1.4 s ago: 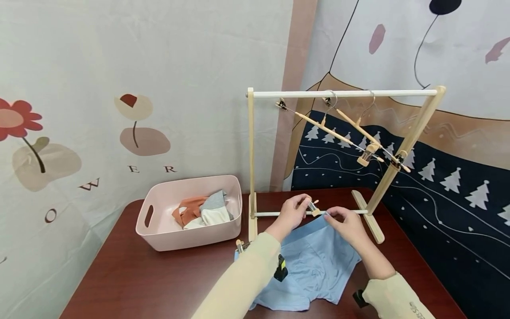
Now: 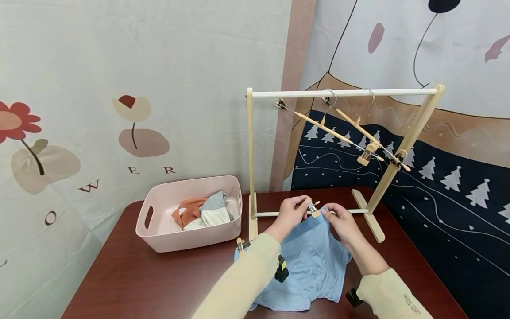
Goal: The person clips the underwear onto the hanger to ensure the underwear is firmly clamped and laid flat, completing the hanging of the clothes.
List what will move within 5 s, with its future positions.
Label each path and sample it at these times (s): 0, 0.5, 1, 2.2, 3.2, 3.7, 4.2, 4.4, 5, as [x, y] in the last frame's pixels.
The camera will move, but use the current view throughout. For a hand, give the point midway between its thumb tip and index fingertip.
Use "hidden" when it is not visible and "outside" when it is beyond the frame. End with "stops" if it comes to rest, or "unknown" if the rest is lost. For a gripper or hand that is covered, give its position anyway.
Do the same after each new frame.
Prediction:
light blue boxer shorts: [309, 264] [309, 265] [306, 264] [298, 268] [297, 268] [295, 268] [294, 269] [293, 270] [289, 270]
wooden clip hanger: [312, 209] [312, 210] [314, 211] [294, 231] [294, 228] [294, 229] [294, 230] [294, 231] [286, 232]
left hand: [305, 200] [306, 201] [299, 202] [255, 244] [256, 240] [256, 237] [254, 230] [247, 212] [241, 163]
right hand: [316, 209] [314, 211] [315, 213] [331, 231] [323, 225] [322, 232] [314, 228] [302, 228] [286, 230]

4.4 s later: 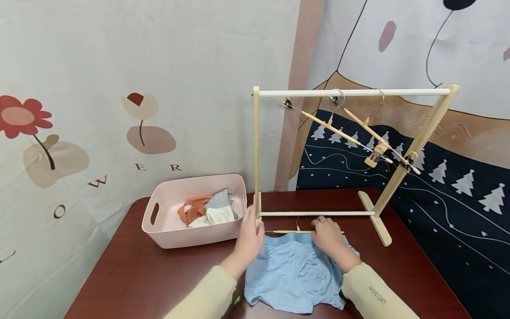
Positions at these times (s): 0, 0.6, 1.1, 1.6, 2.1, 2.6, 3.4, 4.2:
light blue boxer shorts: [296, 271] [293, 271] [295, 276] [296, 269] [306, 239] [313, 221] [317, 195] [284, 165]
wooden clip hanger: [298, 231] [291, 232] [295, 237] [300, 226] [314, 198] [322, 182] [321, 156] [277, 111]
left hand: [251, 211] [247, 162] stops
right hand: [306, 229] [291, 230] [295, 233] [294, 219] [309, 192] [317, 175] [316, 148] [273, 103]

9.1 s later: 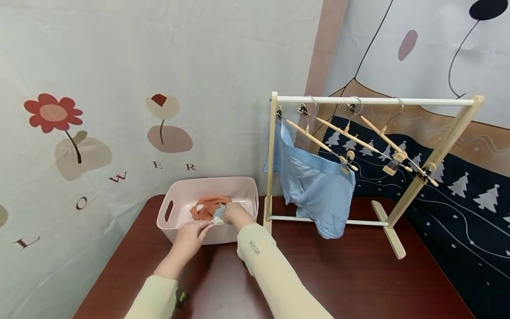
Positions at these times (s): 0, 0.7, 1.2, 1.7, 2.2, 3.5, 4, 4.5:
grey briefs with white waistband: [220, 212] [228, 204] [229, 193] [243, 184] [271, 191] [289, 254] [285, 257] [283, 257]
left hand: [205, 226] [205, 226] [206, 226] [205, 226] [205, 226] [206, 225] [232, 237] [261, 270]
right hand: [220, 217] [226, 192] [231, 181] [249, 173] [282, 176] [287, 233] [289, 250] [279, 250]

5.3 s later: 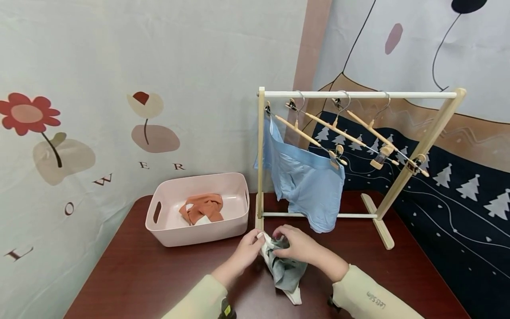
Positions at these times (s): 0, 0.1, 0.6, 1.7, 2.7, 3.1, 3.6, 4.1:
grey briefs with white waistband: [284, 269] [284, 268] [286, 251] [300, 251] [288, 262] [295, 258] [295, 259] [298, 263]
left hand: [259, 237] [259, 235] [271, 253] [237, 254] [232, 245] [239, 236] [244, 257] [245, 244]
right hand: [268, 247] [267, 244] [280, 218] [318, 211] [321, 237] [330, 234] [330, 253] [328, 240]

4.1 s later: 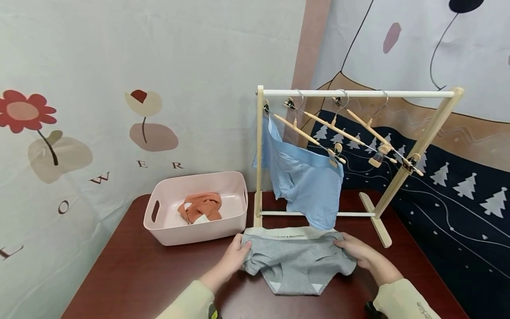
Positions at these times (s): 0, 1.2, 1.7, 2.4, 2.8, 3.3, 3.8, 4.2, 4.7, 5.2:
left hand: [244, 243] [282, 271] [305, 316] [276, 259] unknown
right hand: [326, 239] [311, 260] [311, 254] [308, 256] [308, 259] [309, 258] [341, 200] [348, 142] [340, 130] [326, 130]

